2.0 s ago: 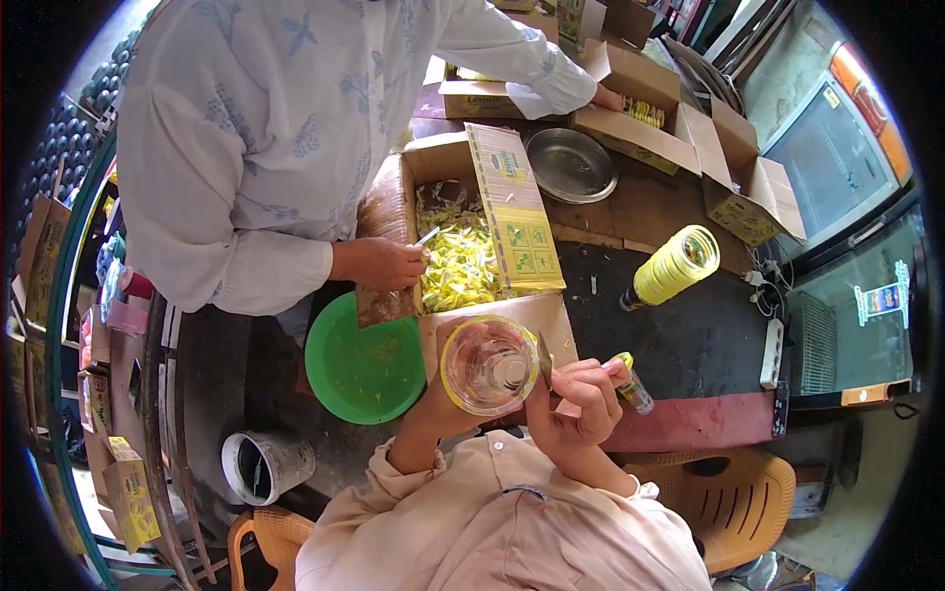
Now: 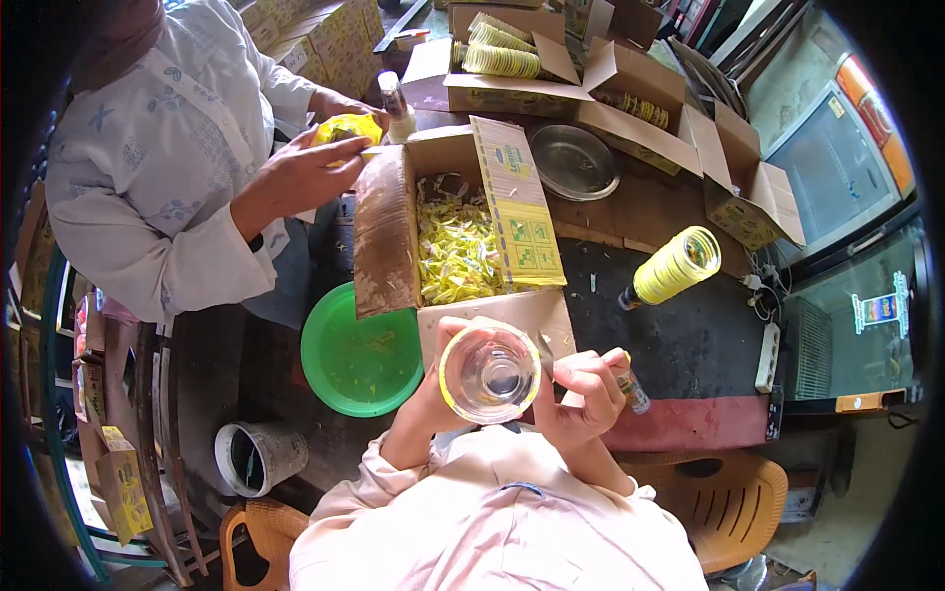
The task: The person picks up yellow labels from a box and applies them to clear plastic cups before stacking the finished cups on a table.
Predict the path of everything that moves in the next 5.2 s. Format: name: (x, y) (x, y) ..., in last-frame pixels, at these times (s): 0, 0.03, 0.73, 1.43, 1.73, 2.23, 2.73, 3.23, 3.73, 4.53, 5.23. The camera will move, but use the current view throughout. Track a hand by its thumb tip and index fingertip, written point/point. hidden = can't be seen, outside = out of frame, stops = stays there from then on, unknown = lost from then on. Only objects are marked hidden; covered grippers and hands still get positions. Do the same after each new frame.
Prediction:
clear plastic cup with yellow rim: (490, 372) (490, 373) (492, 377) (409, 341) (401, 328) (420, 327) (417, 343) (423, 336) (431, 327) (433, 327) (438, 331)
flat metal cutter blade: (546, 356) (547, 356) (546, 358) (517, 239) (484, 247) (475, 317) (470, 315) (470, 334) (463, 316) (487, 327) (497, 304)
left hand: (519, 413)/(495, 331) (518, 410)/(494, 332) (520, 414)/(505, 339) (422, 389)/(424, 301) (423, 378)/(412, 288) (450, 371)/(414, 288) (441, 400)/(413, 305) (450, 401)/(420, 287) (456, 388)/(432, 283) (453, 390)/(432, 283) (458, 389)/(440, 287)
right hand: (534, 365)/(550, 374) (533, 365)/(549, 373) (532, 367)/(547, 377) (517, 267)/(523, 263) (499, 273)/(499, 253) (471, 328)/(476, 328) (473, 319)/(475, 320) (487, 329)/(481, 330) (487, 317)/(477, 313) (495, 328)/(497, 330) (486, 326)/(496, 329)

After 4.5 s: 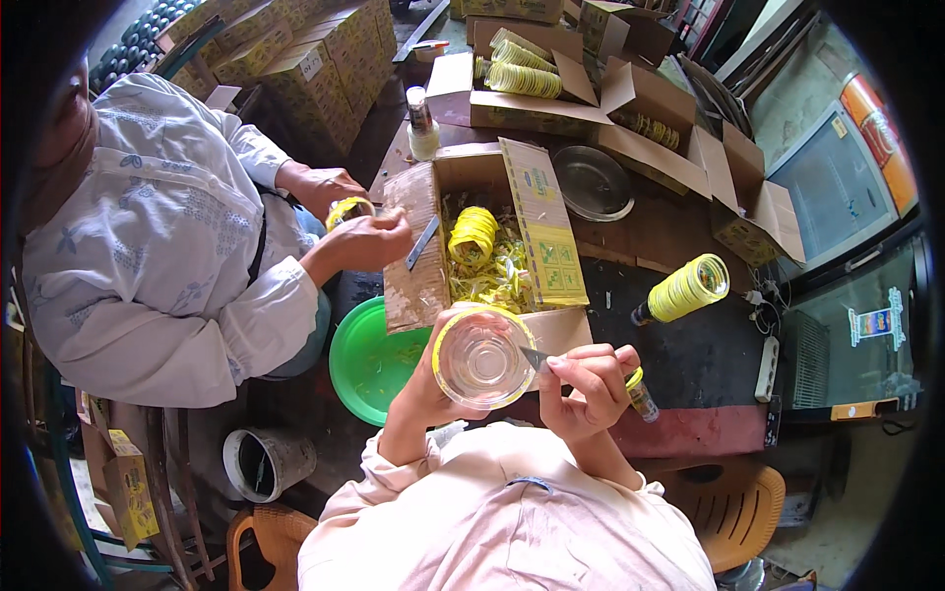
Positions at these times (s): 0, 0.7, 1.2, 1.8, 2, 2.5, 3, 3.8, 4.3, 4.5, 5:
clear plastic cup with yellow rim: (484, 358) (489, 362) (490, 359) (494, 368) (497, 371) (488, 361) (489, 360) (496, 355) (492, 340) (484, 331) (462, 341)
flat metal cutter blade: (537, 361) (547, 341) (531, 357) (526, 361) (529, 357) (554, 351) (553, 348) (547, 328) (561, 327) (574, 303) (524, 365)
left hand: (501, 413)/(483, 317) (506, 413)/(492, 322) (505, 412)/(492, 321) (508, 423)/(492, 326) (509, 424)/(494, 327) (506, 411)/(487, 323) (507, 411)/(489, 320) (507, 406)/(496, 316) (506, 395)/(492, 299) (500, 381)/(474, 291) (495, 359)/(437, 317)
right hand: (543, 360)/(549, 365) (535, 358)/(549, 363) (539, 359)/(547, 365) (545, 358)/(545, 364) (545, 356)/(548, 361) (543, 358)/(558, 357) (542, 358)/(557, 362) (534, 341)/(549, 344) (548, 329)/(564, 328) (562, 326)/(576, 324) (534, 382)/(544, 373)

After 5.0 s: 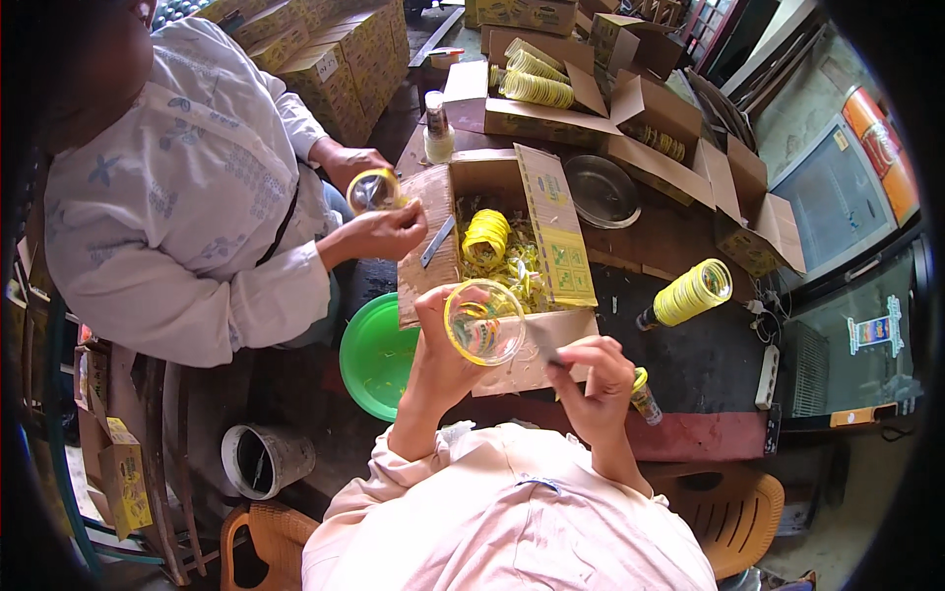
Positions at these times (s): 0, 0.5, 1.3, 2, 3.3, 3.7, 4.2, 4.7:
clear plastic cup with yellow rim: (483, 322) (462, 336) (483, 360) (505, 342) (497, 345) (501, 348) (508, 348) (508, 334)
flat metal cutter blade: (543, 344) (520, 356) (513, 361) (572, 352) (555, 330) (557, 331) (562, 321) (563, 324)
left hand: (513, 343)/(461, 297) (491, 348)/(435, 311) (499, 368)/(463, 326) (524, 386)/(499, 312) (546, 390)/(483, 306) (548, 400)/(486, 308) (550, 399)/(499, 310) (546, 380)/(506, 300)
right hand: (552, 362)/(563, 352) (529, 382)/(534, 372) (544, 360)/(541, 360) (577, 359)/(587, 362) (550, 346)/(563, 346) (546, 349)/(561, 349) (550, 342)/(567, 341) (557, 330)/(567, 327)

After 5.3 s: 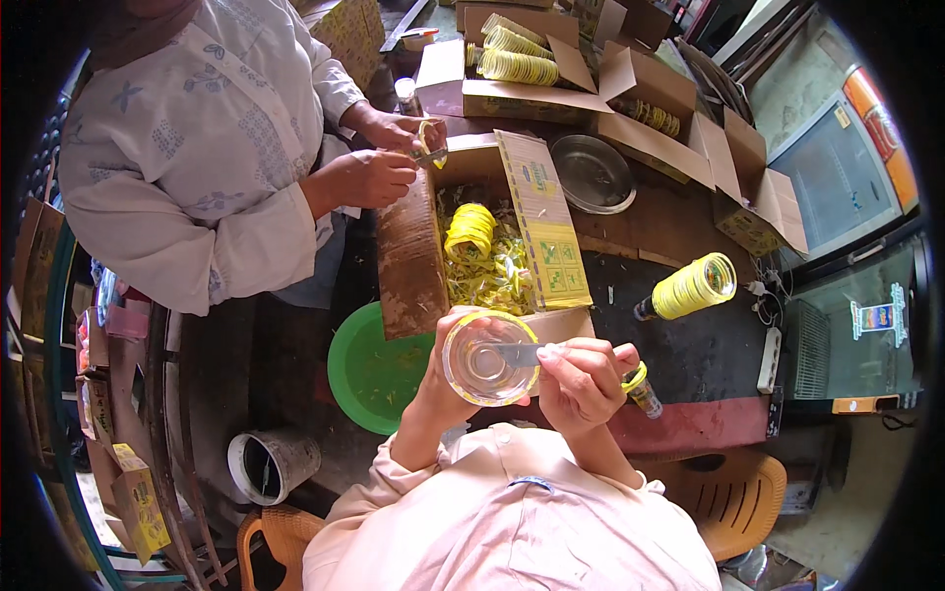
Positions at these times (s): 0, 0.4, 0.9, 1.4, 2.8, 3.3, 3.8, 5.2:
clear plastic cup with yellow rim: (490, 358) (497, 356) (487, 340) (460, 342) (709, 276) (693, 274) hidden hidden
flat metal cutter blade: (515, 353) (526, 345) (551, 304) (547, 331) (553, 345) (553, 345) (553, 345) hidden
tall stack of yellow-rimmed cups: (688, 288) (688, 288) (688, 288) (688, 288) (688, 295) (678, 291) (689, 338) (529, 31)
left hand: (534, 401)/(486, 321) (534, 404)/(495, 319) (524, 389)/(480, 307) (503, 383)/(456, 309) (550, 413)/(509, 356) (546, 406)/(500, 348) (536, 411)/(498, 354) (393, 383)/(368, 361)
right hand: (535, 358)/(538, 357) (540, 353)/(542, 348) (549, 324)/(562, 319) (547, 349)/(561, 333) (686, 286)/(713, 250) (675, 295)/(700, 251) (720, 355)/(731, 359) (519, 51)/(550, 32)

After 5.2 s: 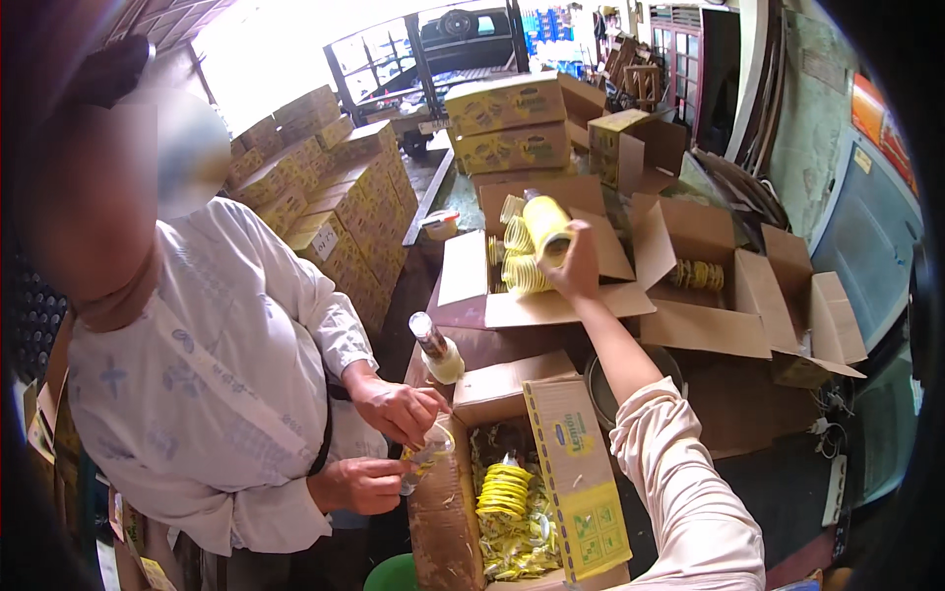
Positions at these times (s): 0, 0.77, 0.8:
tall stack of yellow-rimmed cups: (545, 226) (572, 224) (576, 225)
right hand: (539, 255)/(568, 224) (578, 252)/(607, 222) (580, 251)/(611, 220)

